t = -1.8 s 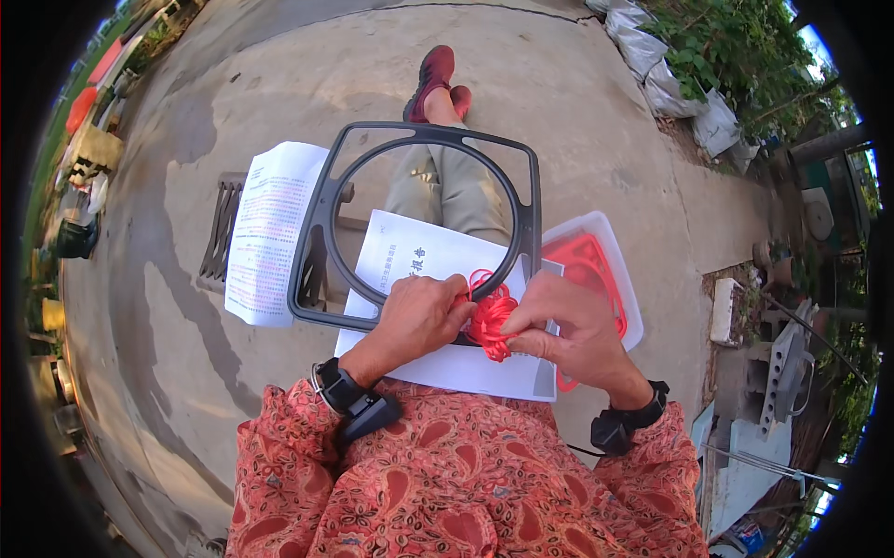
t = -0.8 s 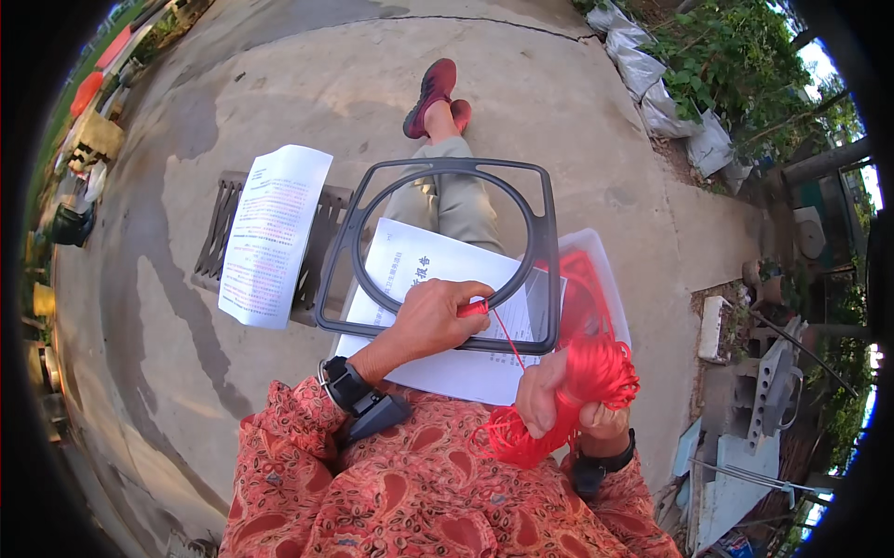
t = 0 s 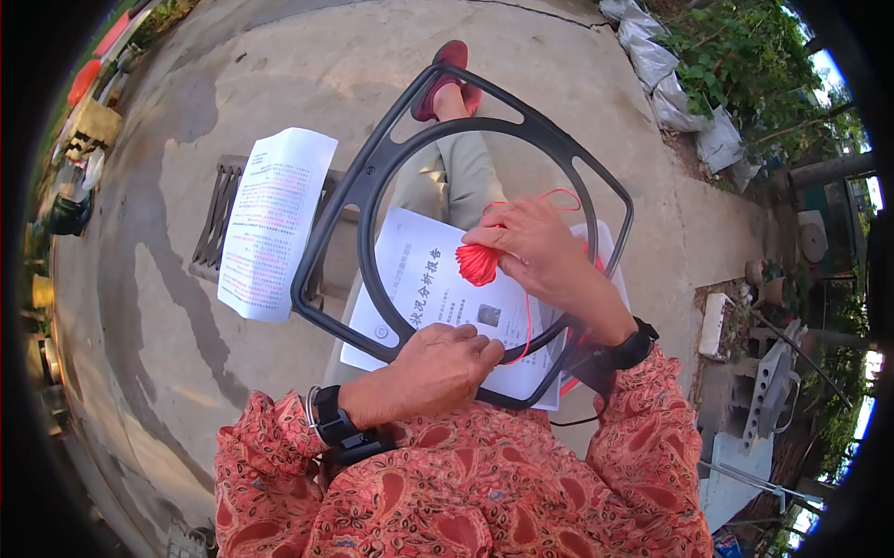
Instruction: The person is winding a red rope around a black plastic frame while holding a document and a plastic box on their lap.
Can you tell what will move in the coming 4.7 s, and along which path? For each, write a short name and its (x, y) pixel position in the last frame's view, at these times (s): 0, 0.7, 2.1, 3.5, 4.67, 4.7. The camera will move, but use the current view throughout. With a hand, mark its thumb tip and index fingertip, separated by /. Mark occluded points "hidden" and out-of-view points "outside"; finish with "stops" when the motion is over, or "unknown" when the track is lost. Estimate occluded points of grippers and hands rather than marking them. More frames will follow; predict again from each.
red rope bundle: (485, 259) (506, 269) (546, 407) (611, 345) (580, 251) (590, 251)
left hand: (487, 370)/(484, 356) (476, 354)/(480, 338) (500, 323)/(498, 301) (504, 310)/(492, 307) (496, 349)/(490, 333) (496, 348)/(485, 337)
right hand: (498, 255)/(472, 238) (501, 320)/(469, 319) (603, 396)/(567, 352) (630, 377)/(669, 337) (638, 226)/(639, 186) (650, 224)/(646, 184)

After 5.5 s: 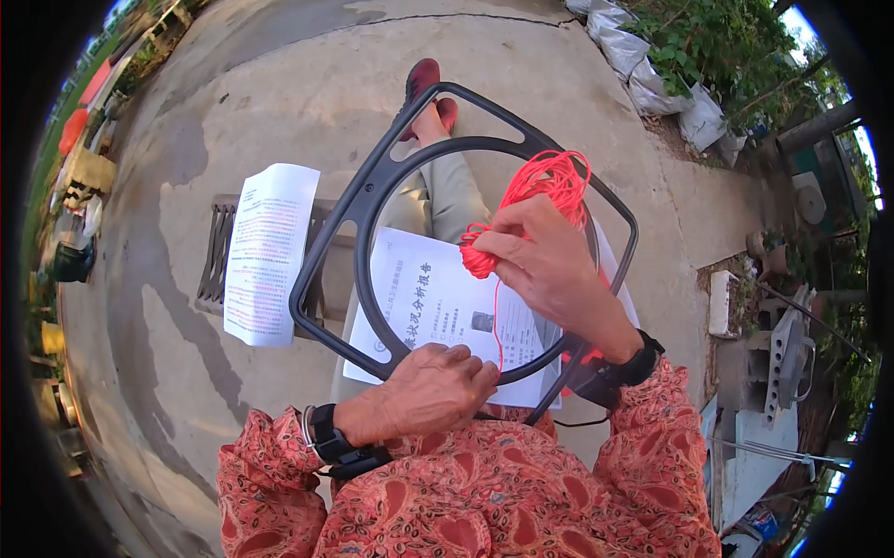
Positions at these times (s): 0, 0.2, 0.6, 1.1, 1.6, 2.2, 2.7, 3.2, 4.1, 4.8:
black plastic frame: (469, 258) (470, 253) (452, 226) (418, 221) (407, 216) (430, 247) (440, 247) (443, 247) (444, 252) (436, 239)
red rope bundle: (528, 202) (481, 247) (482, 259) (482, 267) (483, 296) (600, 407) (553, 423) (555, 413) (494, 223) (487, 273)
left hand: (490, 393)/(478, 378) (488, 392)/(478, 376) (478, 349)/(471, 333) (459, 310)/(450, 302) (459, 304)/(446, 300) (481, 317)/(472, 303) (482, 322)/(479, 301) (485, 331)/(480, 309) (485, 359)/(479, 341) (474, 350)/(464, 335)
right hand: (499, 262)/(482, 242) (478, 297)/(463, 290) (485, 310)/(470, 298) (490, 332)/(464, 321) (506, 330)/(500, 317) (614, 354)/(588, 343) (552, 397)/(519, 397) (548, 380)/(523, 381) (479, 210)/(477, 181) (499, 312)/(495, 307)

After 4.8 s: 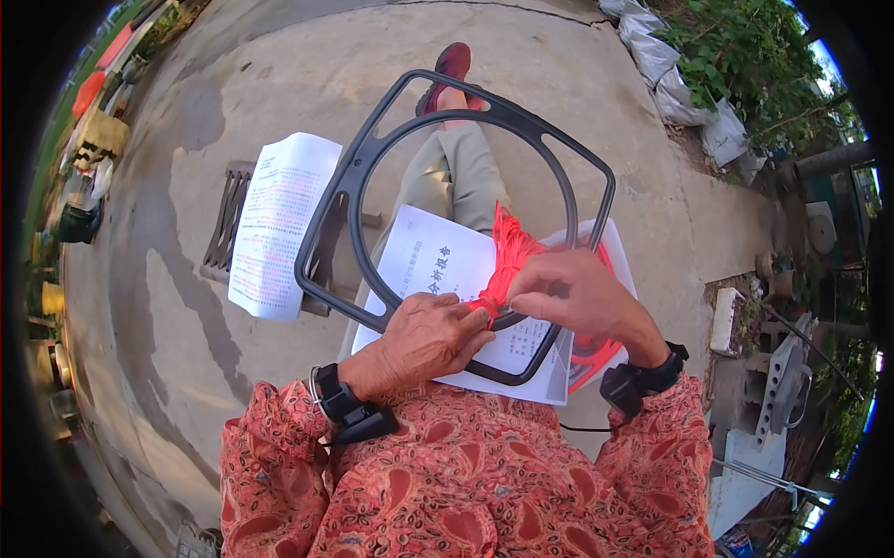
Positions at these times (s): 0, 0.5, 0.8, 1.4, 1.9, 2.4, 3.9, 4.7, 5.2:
black plastic frame: (460, 223) (430, 208) (430, 204) (456, 216) (450, 229) (458, 231) (448, 165) (431, 268) (426, 260)
red rope bundle: (511, 262) (504, 252) (500, 267) (509, 307) (528, 287) (595, 318) (622, 282) (594, 312) (588, 310)
left hand: (487, 340)/(479, 323) (474, 289)/(458, 283) (475, 285)/(462, 281) (484, 311)/(475, 306) (490, 304)/(477, 300) (501, 309)/(496, 284) (543, 261)/(536, 258) (520, 306)/(516, 324) (516, 306)/(518, 325)
right hand: (519, 304)/(515, 298) (493, 317)/(473, 303) (500, 310)/(488, 296) (521, 308)/(517, 285) (522, 312)/(512, 293) (643, 307)/(615, 296) (626, 244)/(613, 237) (585, 273)/(584, 270) (576, 277)/(578, 273)

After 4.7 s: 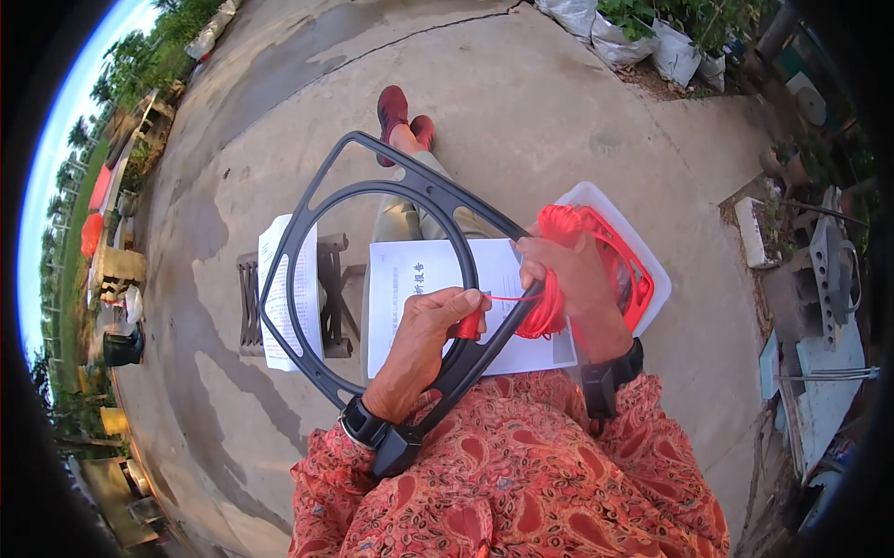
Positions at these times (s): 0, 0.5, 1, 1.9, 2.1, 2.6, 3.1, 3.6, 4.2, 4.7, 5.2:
black plastic frame: (388, 285) (386, 281) (397, 245) (356, 194) (335, 187) (320, 194) (344, 208) (360, 221) (436, 242) (446, 260) (444, 263)
red rope bundle: (552, 272) (550, 273) (565, 274) (637, 308) (653, 301) (627, 240) (585, 284) (645, 278) (477, 197) (475, 183) (461, 232)
left hand: (477, 291)/(486, 309) (474, 292)/(490, 309) (500, 301)/(503, 303) (465, 259)/(455, 261) (447, 245)/(438, 247) (426, 257)/(420, 253) (447, 281)/(439, 276) (451, 284)/(444, 284) (498, 326)/(496, 320) (507, 322)/(491, 322) (508, 336)/(494, 332)
right hand: (524, 239)/(528, 237) (524, 247)/(528, 243) (550, 243)/(552, 245) (642, 374)/(655, 326) (641, 301)/(663, 275) (667, 196)/(644, 201) (609, 244)/(602, 230) (630, 285)/(651, 254) (474, 132)/(472, 143) (486, 121)/(480, 127) (460, 229)/(433, 202)

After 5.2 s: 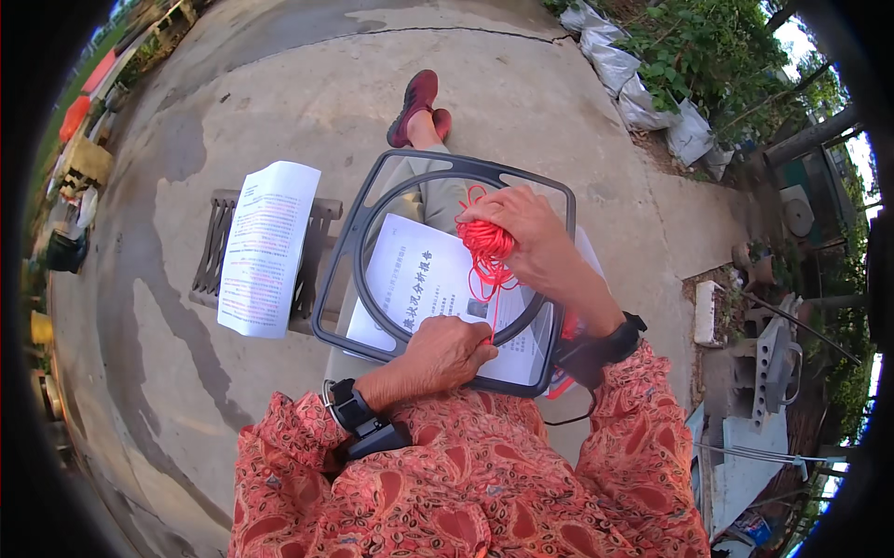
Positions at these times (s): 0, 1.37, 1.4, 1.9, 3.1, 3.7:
black plastic frame: (447, 265) (430, 230) (431, 232) (429, 249) (431, 249) (445, 242)
red rope bundle: (487, 243) (475, 276) (476, 277) (482, 280) (531, 224) (469, 250)
left hand: (494, 354)/(477, 346) (469, 318)/(454, 317) (470, 317)/(455, 316) (468, 307)/(455, 309) (480, 320)/(464, 311) (475, 337)/(462, 333)
right hand: (484, 239)/(471, 205) (496, 333)/(481, 324) (495, 340)/(478, 333) (486, 334)/(473, 312) (561, 178)/(550, 158) (474, 290)/(455, 282)

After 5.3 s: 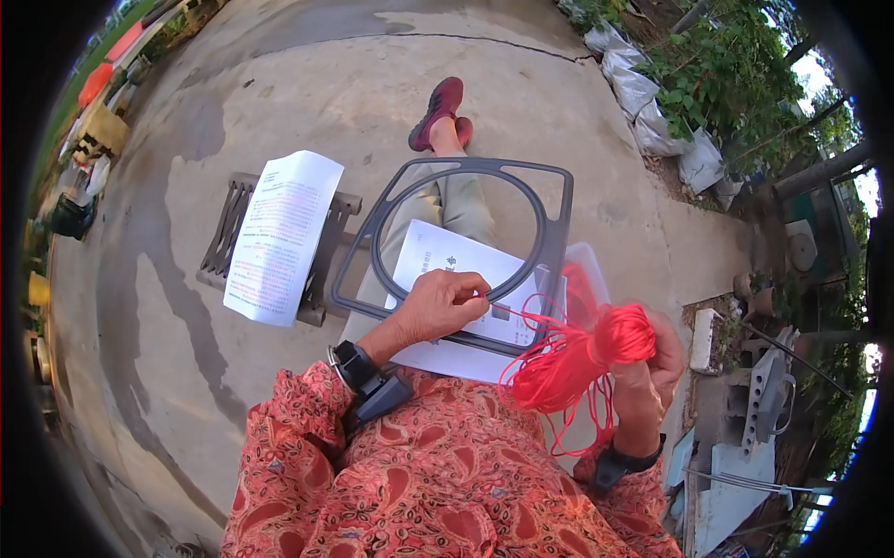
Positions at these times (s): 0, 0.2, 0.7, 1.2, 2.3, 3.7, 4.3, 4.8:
red rope bundle: (580, 357) (569, 324) (563, 349) (514, 384) (546, 258) (504, 269) (573, 224) (547, 249)
left hand: (485, 301)/(478, 297) (493, 315)/(479, 305) (489, 320)/(482, 307) (486, 325)/(477, 308) (484, 329)/(464, 326) (484, 336)/(467, 330) (494, 328)/(474, 326) (487, 340)/(471, 336)
right hand: (609, 371)/(611, 320) (610, 329)/(615, 277) (601, 333)/(591, 299) (533, 396)/(534, 355) (587, 239)/(572, 210) (543, 244)/(523, 226) (597, 178)/(586, 172) (593, 191)/(557, 189)

